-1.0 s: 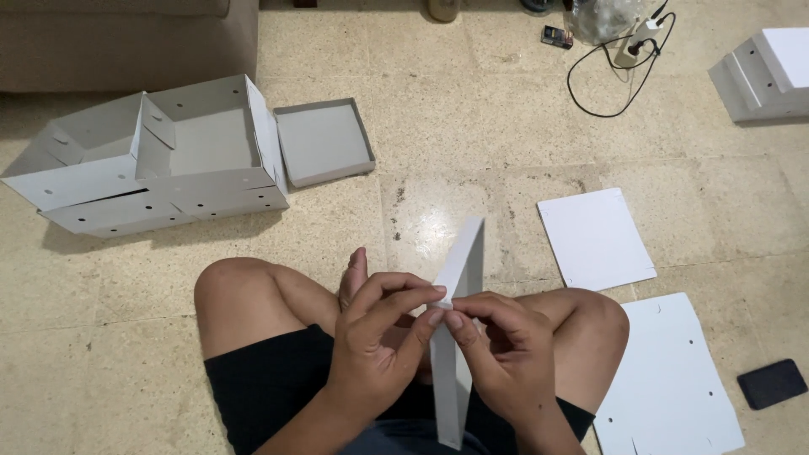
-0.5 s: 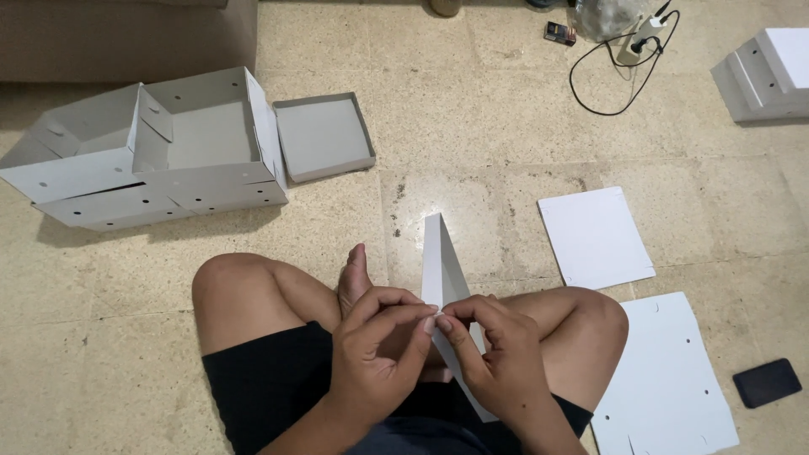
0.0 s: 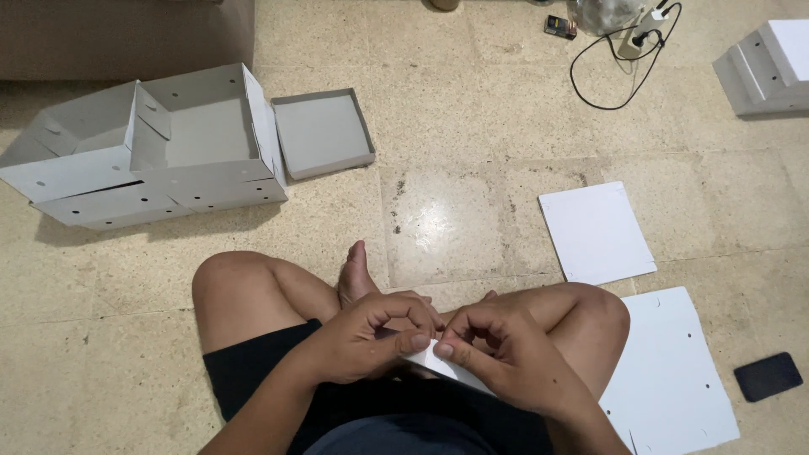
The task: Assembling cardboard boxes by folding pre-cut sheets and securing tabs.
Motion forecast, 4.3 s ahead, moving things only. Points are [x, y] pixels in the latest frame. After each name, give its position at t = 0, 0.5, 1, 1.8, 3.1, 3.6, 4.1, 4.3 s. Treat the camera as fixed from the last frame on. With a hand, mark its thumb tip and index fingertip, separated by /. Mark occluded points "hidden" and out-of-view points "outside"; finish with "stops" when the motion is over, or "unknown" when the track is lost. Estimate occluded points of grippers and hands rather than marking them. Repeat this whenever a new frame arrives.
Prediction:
shallow square cardboard box lid: [436, 358] [438, 359] [438, 355] [416, 280] [427, 217] [421, 220] [418, 225] [419, 226]
left hand: [427, 340]/[428, 349] [433, 338]/[430, 338] [419, 374]/[422, 351] [346, 312]/[338, 302] [379, 250]/[395, 235] [390, 213]/[385, 204] [386, 179]/[388, 182] [388, 178]/[392, 183]
right hand: [439, 350]/[442, 356] [436, 345]/[445, 360] [434, 338]/[438, 343] [500, 326]/[507, 326] [458, 264]/[459, 260] [460, 230]/[461, 212] [462, 192]/[460, 190] [461, 192]/[457, 190]

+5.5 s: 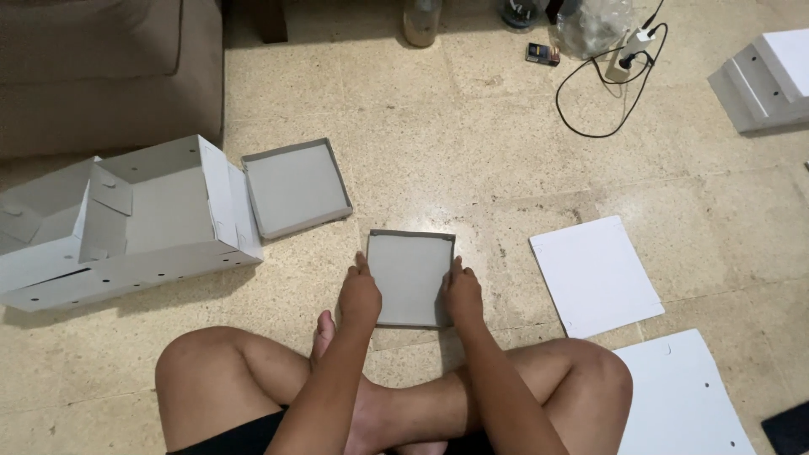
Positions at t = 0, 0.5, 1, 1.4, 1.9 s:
shallow square cardboard box lid: [410, 278] [392, 269] [394, 267] [340, 202] [282, 165]
left hand: [369, 280]/[357, 257] [359, 283]/[345, 269] [362, 285]/[346, 268] [310, 244]/[301, 239] [270, 203]/[273, 214]
right hand: [448, 277]/[459, 261] [431, 284]/[435, 268] [438, 271]/[441, 255] [394, 212]/[400, 201] [326, 166]/[331, 158]

